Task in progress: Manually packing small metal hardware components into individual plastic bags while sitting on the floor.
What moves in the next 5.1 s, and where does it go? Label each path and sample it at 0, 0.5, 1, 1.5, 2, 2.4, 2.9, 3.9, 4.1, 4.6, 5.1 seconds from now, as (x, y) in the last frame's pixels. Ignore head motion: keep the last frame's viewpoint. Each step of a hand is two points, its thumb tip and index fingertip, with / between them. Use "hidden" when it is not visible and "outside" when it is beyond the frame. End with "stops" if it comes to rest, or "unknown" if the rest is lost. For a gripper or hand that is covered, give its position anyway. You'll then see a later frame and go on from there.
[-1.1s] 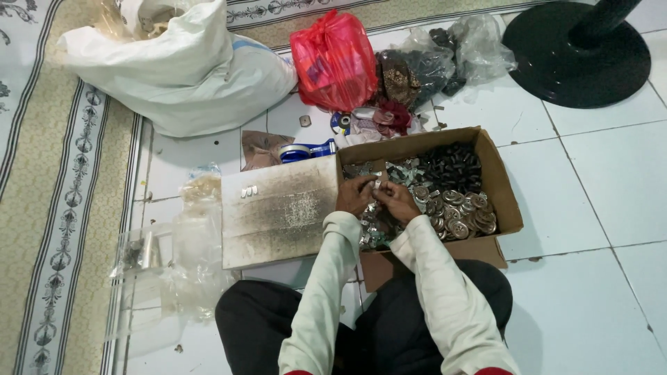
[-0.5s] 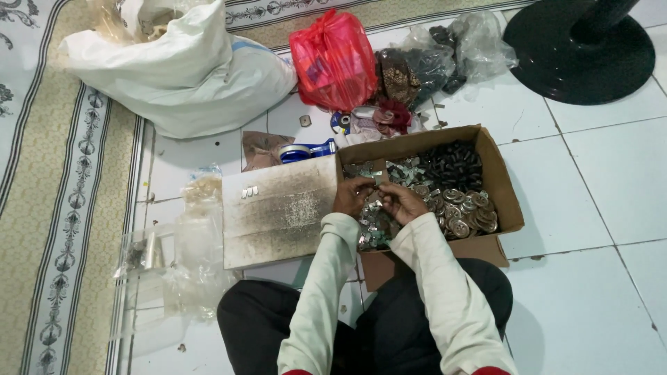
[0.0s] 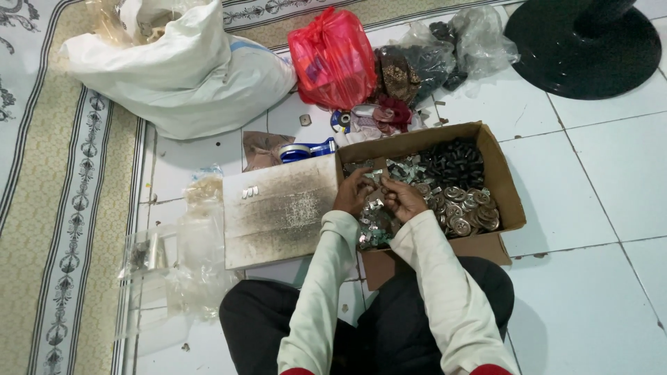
small silver metal clip: (370, 176) (367, 175) (366, 177) (363, 176) (367, 175) (344, 187) (275, 190) (265, 187) stops
small silver metal clip: (379, 175) (375, 175) (373, 177) (378, 175) (372, 176) (344, 187) (291, 180) (261, 186) (267, 184) stops
left hand: (371, 188)/(373, 170) (365, 177)/(367, 174) (366, 180)/(366, 177) (358, 175)/(361, 174) (365, 177)/(363, 170) (342, 191)/(339, 184) (269, 190)/(269, 186) (263, 192)/(260, 188) (264, 190)/(263, 187) (275, 182)/(274, 180) (362, 198)/(365, 188)
right hand: (380, 179)/(382, 182) (371, 181)/(371, 179) (369, 184)/(371, 180) (379, 181)/(380, 174) (368, 180)/(372, 175) (346, 187)/(349, 188) (288, 183)/(292, 190) (263, 186)/(264, 183) (271, 182)/(274, 180) (379, 183)/(376, 177) (372, 196)/(369, 192)

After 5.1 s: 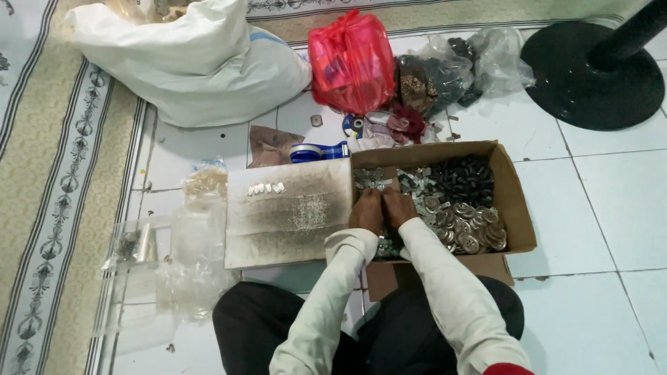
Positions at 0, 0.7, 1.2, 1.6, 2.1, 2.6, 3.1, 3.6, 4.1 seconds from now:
small silver metal clip: hidden (381, 188) (379, 189) (375, 188) (376, 189) (379, 189) (370, 188) (291, 188) (287, 183)
small silver metal clip: hidden (385, 192) (387, 186) (385, 189) (385, 187) (384, 187) (386, 187) (318, 187) (295, 181)
left hand: (374, 206)/(378, 195) (379, 201)/(381, 186) (380, 198)/(379, 187) (374, 195)/(373, 184) (374, 193)/(377, 191) (378, 194)/(379, 187) (365, 192)/(366, 181) (293, 191)/(289, 183) (286, 186)/(283, 178)
right hand: (385, 204)/(381, 200) (382, 198)/(385, 196) (384, 194)/(387, 190) (382, 193)/(383, 193) (382, 193)/(383, 192) (381, 193)/(383, 189) (385, 191)/(386, 182) (316, 191)/(314, 184) (292, 184)/(292, 177)

